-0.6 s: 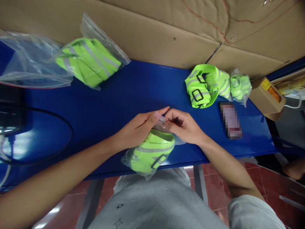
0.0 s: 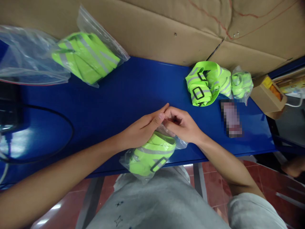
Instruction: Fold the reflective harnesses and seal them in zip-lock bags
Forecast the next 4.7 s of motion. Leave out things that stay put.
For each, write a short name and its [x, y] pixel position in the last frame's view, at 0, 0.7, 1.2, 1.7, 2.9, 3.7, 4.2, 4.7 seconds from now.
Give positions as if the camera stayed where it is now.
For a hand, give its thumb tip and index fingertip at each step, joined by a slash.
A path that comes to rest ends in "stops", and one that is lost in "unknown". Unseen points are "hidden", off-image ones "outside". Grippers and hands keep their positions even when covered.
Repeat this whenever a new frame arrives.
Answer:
zip-lock bag with folded neon harness: [152, 153] [161, 131] [180, 96] hidden [239, 72] stops
neon reflective harness with black buckle: [203, 84] [203, 84] [203, 84] [203, 84] [161, 108] [156, 97] [114, 79] [111, 80]
left hand: [166, 113]/[167, 106] [168, 131]/[170, 107] [153, 94]/[156, 92] [161, 108]/[163, 110] [161, 128]/[161, 98] [155, 115]/[133, 58] [131, 117]/[47, 8] unknown
right hand: [163, 123]/[168, 125] [181, 102]/[181, 106] [200, 91]/[201, 83] unknown

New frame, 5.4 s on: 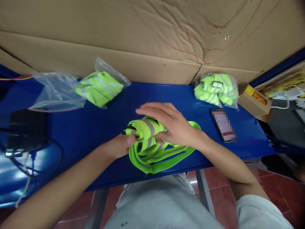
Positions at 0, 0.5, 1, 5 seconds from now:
neon reflective harness with black buckle: [152, 143] [150, 139] [146, 143] [136, 101]
left hand: [134, 138]/[161, 134] [154, 135]/[151, 103] [149, 115]/[143, 116] unknown
right hand: [145, 135]/[138, 114] [142, 120]/[144, 121] [148, 111]/[146, 101] [196, 125]/[200, 124]

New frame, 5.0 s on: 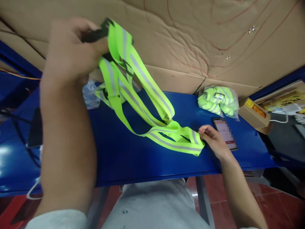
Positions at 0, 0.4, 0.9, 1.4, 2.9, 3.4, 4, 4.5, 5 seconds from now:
neon reflective harness with black buckle: [145, 105] [164, 122] [164, 124] [167, 126] [164, 95] [164, 102] [168, 117] [162, 119] [164, 122]
right hand: [199, 131]/[202, 131] [166, 98]/[168, 77] [170, 94]/[163, 88] [174, 91]/[166, 78] outside outside/[286, 56] [216, 125]/[213, 117] [198, 143]/[187, 132] [178, 142]/[172, 126]

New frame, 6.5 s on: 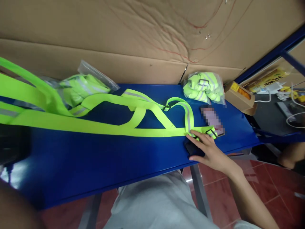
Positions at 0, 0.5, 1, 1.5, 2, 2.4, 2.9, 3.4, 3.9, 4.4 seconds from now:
neon reflective harness with black buckle: [133, 113] [130, 122] [135, 125] [138, 123] [137, 124] [141, 131] [138, 129] [138, 125] stops
right hand: [190, 156]/[186, 135] [280, 128]/[275, 113] [210, 107]/[213, 93] [179, 114]/[180, 112] [172, 123]/[172, 111] [180, 118]/[177, 116] [170, 91]/[165, 75] [157, 115]/[144, 107] [154, 117]/[142, 110] [150, 122]/[146, 97]

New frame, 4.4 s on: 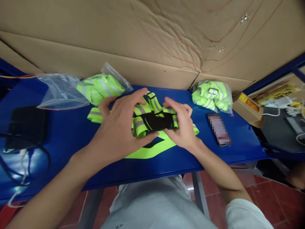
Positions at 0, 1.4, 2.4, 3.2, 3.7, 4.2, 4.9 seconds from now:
neon reflective harness with black buckle: [152, 125] [153, 130] [154, 132] [151, 136] [154, 131] [165, 103] [161, 98]
left hand: [155, 129]/[147, 92] [154, 124]/[160, 105] unknown
right hand: [162, 123]/[162, 101] [169, 116]/[162, 113] [166, 132]/[161, 114] [160, 135]/[159, 112] [167, 121]/[167, 114] [203, 58]/[190, 68] [179, 61]/[168, 60]

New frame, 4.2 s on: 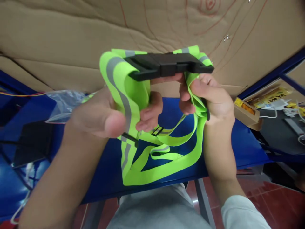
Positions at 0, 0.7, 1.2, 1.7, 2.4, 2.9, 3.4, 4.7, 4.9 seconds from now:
neon reflective harness with black buckle: [160, 114] [156, 109] [158, 114] [155, 124] [165, 112] [166, 112] [151, 115] [156, 109] [158, 108]
left hand: [127, 66]/[143, 77] [160, 88]/[159, 79] [173, 111]/[165, 83] [171, 109]/[168, 96] [177, 116]/[179, 104] [177, 121]/[187, 114] unknown
right hand: [186, 80]/[178, 85] [169, 80]/[162, 77] [169, 91]/[161, 92] [154, 122]/[152, 70] [175, 88]/[174, 81] [177, 96]/[173, 83] [166, 113]/[154, 87] [180, 97]/[155, 85] [179, 108]/[166, 70]

